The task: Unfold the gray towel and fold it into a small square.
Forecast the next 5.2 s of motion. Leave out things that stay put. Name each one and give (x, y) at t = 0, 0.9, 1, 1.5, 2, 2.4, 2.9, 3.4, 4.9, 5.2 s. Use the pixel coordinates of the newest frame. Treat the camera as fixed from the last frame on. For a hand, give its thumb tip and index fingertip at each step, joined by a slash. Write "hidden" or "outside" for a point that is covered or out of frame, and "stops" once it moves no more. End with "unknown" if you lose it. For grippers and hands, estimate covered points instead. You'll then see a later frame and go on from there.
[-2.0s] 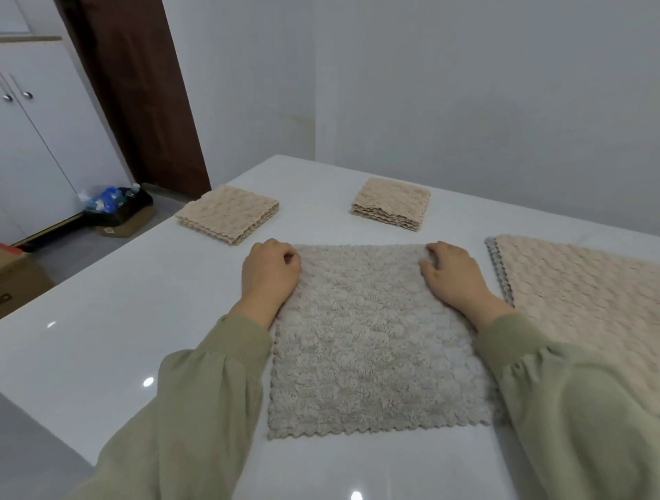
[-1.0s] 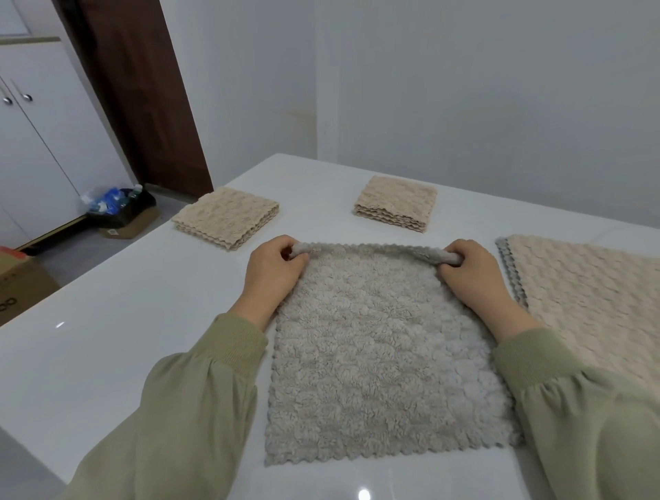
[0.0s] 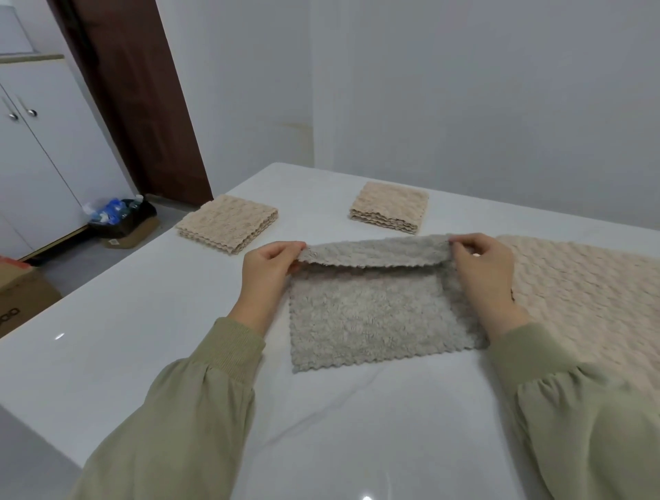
gray textured towel: (379, 294) (372, 288) (372, 282) (382, 285) (377, 285) (378, 287) (380, 290) (381, 290) (391, 295) (381, 290)
left hand: (300, 245)/(307, 243) (310, 275)/(306, 258) (308, 269)/(306, 251) (298, 275)/(305, 284) (332, 315)/(334, 301) (328, 314)/(330, 312) (326, 327)/(331, 329) (342, 327)/(323, 336) (335, 277)/(331, 253) (368, 280)/(359, 252)
right hand: (459, 243)/(448, 238) (435, 289)/(439, 267) (434, 281)/(438, 262) (482, 268)/(470, 259) (432, 314)/(432, 298) (450, 306)/(443, 302) (459, 320)/(444, 315) (456, 315)/(439, 316) (466, 279)/(464, 266) (390, 271)/(386, 247)

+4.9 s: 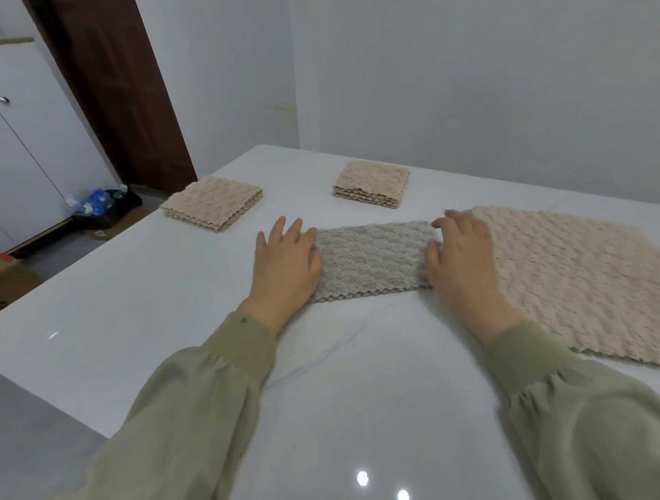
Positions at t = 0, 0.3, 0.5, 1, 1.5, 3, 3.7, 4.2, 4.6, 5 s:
gray textured towel: (369, 260) (361, 257) (362, 258) (359, 257) (359, 260) (379, 251) (369, 216) (412, 227) (368, 297) (361, 292)
left hand: (316, 244)/(312, 223) (348, 247)/(339, 223) (351, 251)/(338, 225) (351, 252)/(333, 225) (329, 235)/(313, 212) (368, 237)/(343, 199) (368, 163)/(349, 180) (386, 136)/(387, 139) (335, 238)/(324, 245) (333, 214)/(317, 200)
right hand: (438, 242)/(437, 231) (368, 238)/(365, 217) (371, 243)/(373, 223) (366, 227)/(362, 205) (384, 240)/(389, 220) (403, 206)/(396, 194) (406, 205)/(417, 205) (441, 138)/(421, 146) (382, 228)/(382, 232) (375, 216)/(375, 211)

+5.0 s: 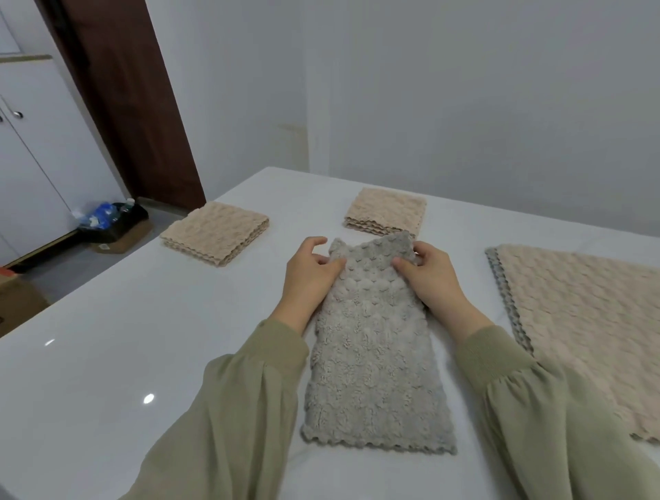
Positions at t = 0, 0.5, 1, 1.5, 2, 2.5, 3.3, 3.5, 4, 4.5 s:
gray textured towel: (375, 343) (375, 341) (375, 334) (371, 304) (374, 327) (370, 337) (374, 336) (376, 336) (379, 340) (373, 342)
left hand: (346, 255)/(329, 237) (343, 256)/(329, 233) (343, 257)/(346, 237) (330, 236)/(345, 224) (332, 324)/(329, 315) (328, 359)/(327, 347) (358, 347)/(360, 302) (358, 350)/(360, 302) (359, 355)/(363, 305) (355, 365)/(360, 310)
right hand: (393, 257)/(393, 252) (407, 259)/(407, 231) (406, 252)/(403, 236) (419, 240)/(405, 226) (423, 320)/(422, 318) (429, 354)/(415, 350) (422, 361)/(412, 351) (412, 383)/(407, 355) (435, 353)/(426, 359) (420, 339)/(406, 335)

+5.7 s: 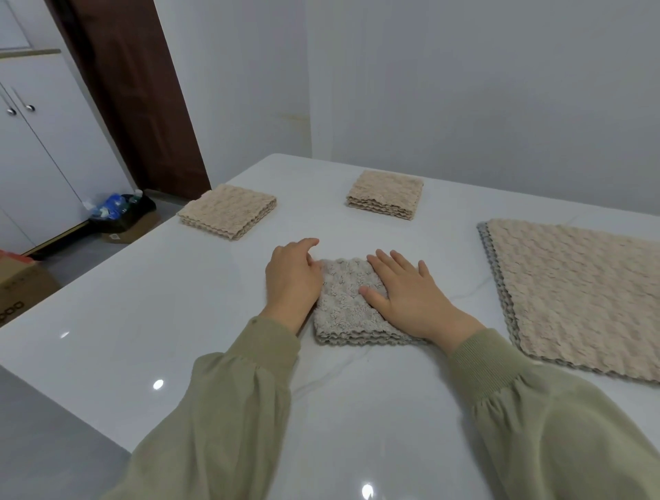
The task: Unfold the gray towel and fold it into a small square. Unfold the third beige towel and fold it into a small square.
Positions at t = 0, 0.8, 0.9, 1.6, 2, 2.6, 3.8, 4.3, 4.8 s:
gray textured towel: (363, 299) (370, 300) (370, 300) (371, 300) (301, 324) (304, 338) (294, 330) stops
beige textured towel: (581, 291) (581, 291) (581, 291) (581, 291) (581, 291) (581, 291) (581, 291) (581, 291) (624, 284)
left hand: (318, 255)/(317, 235) (350, 291)/(350, 259) (350, 291)/(351, 259) (337, 262)/(331, 268) (298, 275)/(302, 271) (305, 299)/(308, 270) (461, 283)/(442, 269) (532, 316)/(510, 289) (539, 321)/(523, 290)
right hand: (360, 285)/(368, 253) (384, 288)/(386, 257) (388, 289)/(391, 257) (398, 271)/(398, 250) (359, 291)/(354, 280) (324, 316)/(337, 289) (515, 285)/(515, 259) (613, 319)/(584, 283) (641, 313)/(648, 325)

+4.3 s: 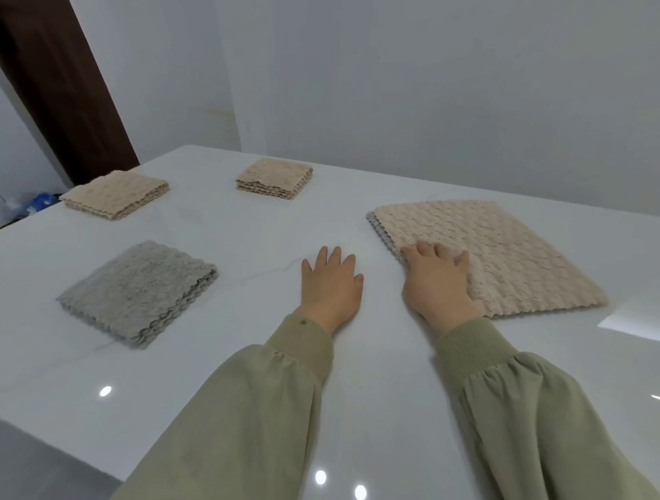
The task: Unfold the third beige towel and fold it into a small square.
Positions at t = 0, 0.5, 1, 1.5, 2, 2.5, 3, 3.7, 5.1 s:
beige textured towel: (480, 252) (483, 252) (487, 253) (483, 254) (419, 282) (417, 277) (377, 267) (310, 253) (350, 265)
left hand: (357, 270)/(350, 251) (358, 273)/(356, 251) (340, 270)/(349, 263) (308, 274)/(320, 264) (283, 253)/(295, 241) (339, 302)/(343, 292) (262, 262)/(281, 245) (310, 259)/(306, 228) (336, 317)/(330, 279)
right hand: (419, 269)/(407, 243) (430, 261)/(441, 272) (443, 263)/(442, 277) (424, 268)/(437, 265) (357, 276)/(375, 243) (363, 284)/(365, 287) (342, 291)/(358, 257) (373, 272)/(386, 242) (369, 271)/(377, 251)

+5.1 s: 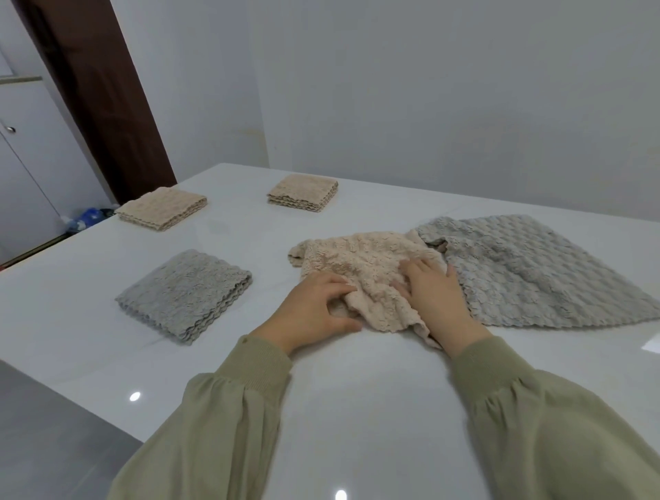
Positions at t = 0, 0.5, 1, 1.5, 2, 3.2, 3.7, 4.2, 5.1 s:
beige textured towel: (373, 276) (373, 276) (370, 280) (370, 306) (367, 315) (360, 312) (365, 318) (365, 330) (369, 339)
left hand: (362, 321)/(356, 286) (342, 303)/(336, 289) (301, 288)/(301, 310) (282, 265)/(299, 270) (289, 265)/(289, 252) (301, 252)/(301, 228) (336, 306)/(334, 273) (342, 264)/(336, 249) (312, 259)/(310, 257)
right hand: (393, 278)/(400, 260) (365, 303)/(370, 273) (366, 305)/(370, 276) (371, 307)/(404, 320) (342, 282)/(352, 254) (343, 277)/(356, 247) (370, 301)/(385, 271) (381, 276)/(390, 268) (421, 266)/(413, 260)

